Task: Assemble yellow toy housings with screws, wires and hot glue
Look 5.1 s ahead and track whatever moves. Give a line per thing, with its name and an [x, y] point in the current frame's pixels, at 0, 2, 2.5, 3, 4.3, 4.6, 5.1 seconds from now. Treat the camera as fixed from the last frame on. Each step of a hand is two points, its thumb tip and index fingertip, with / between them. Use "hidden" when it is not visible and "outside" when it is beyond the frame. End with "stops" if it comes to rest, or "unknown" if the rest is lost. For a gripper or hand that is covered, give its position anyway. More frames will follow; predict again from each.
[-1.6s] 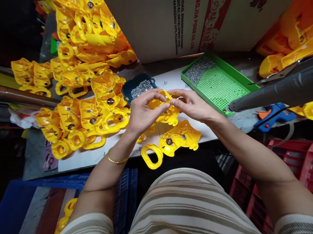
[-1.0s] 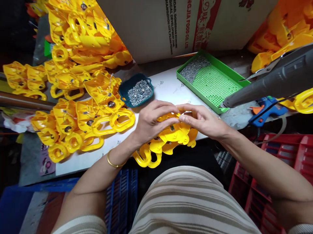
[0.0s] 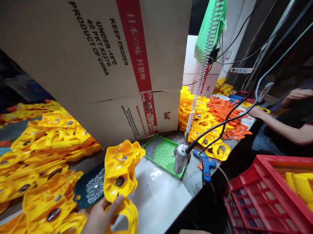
yellow toy housing half with wires: hidden hidden hidden outside [99, 228] outside outside
yellow toy housing half with wires: [51, 208] [51, 208] [51, 208] [45, 223] [148, 194] [146, 198] [146, 198]
small round speaker with wires: hidden hidden hidden hidden [159, 178] [159, 178] [163, 184]
left hand: [124, 182]/[125, 190] outside/[63, 233] outside outside outside outside outside

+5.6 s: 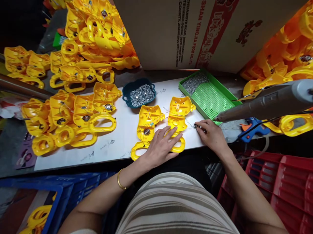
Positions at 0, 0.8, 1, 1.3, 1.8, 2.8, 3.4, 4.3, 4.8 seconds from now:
small round speaker with wires: [196, 126] [181, 126] stops
left hand: [177, 152]/[183, 135] [189, 159]/[189, 142] [188, 159]/[188, 143] [190, 159]/[188, 145] [185, 142]/[183, 136] [171, 134]/[170, 124] [173, 138]/[171, 124] [182, 138]/[183, 138] [175, 141]/[176, 141]
right hand: [198, 127]/[194, 124] [182, 129]/[183, 126] [181, 129]/[182, 126] [181, 128]/[182, 127] [183, 128]/[182, 125] [188, 119]/[186, 111] [185, 127]/[182, 123] [180, 137]/[182, 126] [176, 139]/[175, 136]

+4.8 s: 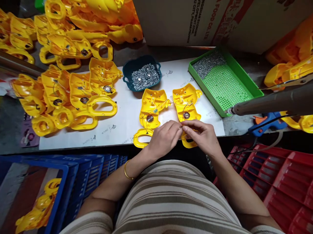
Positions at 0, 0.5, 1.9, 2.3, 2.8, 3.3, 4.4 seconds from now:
left hand: [181, 130]/[181, 130] [183, 132]/[185, 129] [184, 144]/[187, 142] [184, 144]/[186, 142] [162, 138]/[159, 130] [155, 135]/[147, 127] [148, 118]/[145, 116]
right hand: [182, 128]/[180, 125] [184, 132]/[185, 129] [193, 129]/[189, 124] [196, 134]/[188, 126] [194, 135]/[191, 123] [159, 126]/[158, 120] [158, 126]/[155, 118]

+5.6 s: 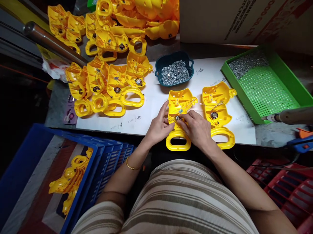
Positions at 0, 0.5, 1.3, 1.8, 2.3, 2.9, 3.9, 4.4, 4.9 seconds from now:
left hand: [174, 126]/[168, 101] [172, 117]/[174, 115] [178, 126]/[171, 108] [180, 127]/[173, 106] [178, 123]/[175, 104] [176, 122]/[171, 107] [180, 119]/[181, 118] [171, 121]/[171, 119] [180, 138]/[176, 133]
right hand: [179, 120]/[180, 118] [182, 124]/[182, 121] [180, 123]/[180, 122] [182, 123]/[182, 122] [182, 122]/[181, 120] [185, 119]/[184, 114] [175, 130]/[176, 127] [188, 129]/[187, 126] [185, 126]/[182, 126]

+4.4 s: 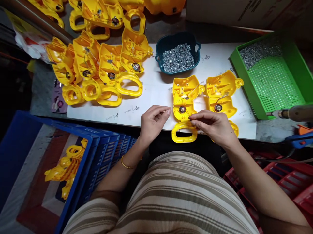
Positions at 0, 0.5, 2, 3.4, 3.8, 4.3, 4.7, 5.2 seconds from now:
yellow toy housing half with wires: [184, 107] [184, 107] [187, 114] [189, 114] [187, 114] stops
left hand: [172, 113]/[172, 111] [180, 131]/[176, 126] [183, 109]/[182, 110] [192, 104]/[194, 96] [189, 102]/[191, 98] stops
right hand: [190, 122]/[188, 119] [186, 119]/[183, 119] [191, 107]/[190, 109] [198, 104]/[196, 111] [202, 102]/[195, 98] [196, 104]/[191, 101] stops

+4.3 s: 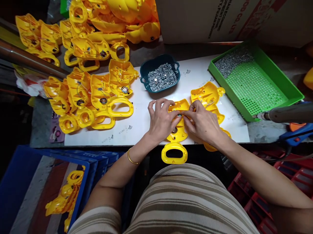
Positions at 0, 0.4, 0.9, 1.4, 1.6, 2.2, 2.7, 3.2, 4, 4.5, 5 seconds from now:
grey electric screwdriver: [291, 114] [291, 114] [291, 114] [291, 114] [291, 114] outside outside outside outside [279, 78] [255, 74]
right hand: [184, 117]/[181, 113] [185, 116]/[181, 114] [185, 116]/[181, 114] [195, 114]/[188, 105] [274, 131]/[285, 122] [306, 93]/outside unknown

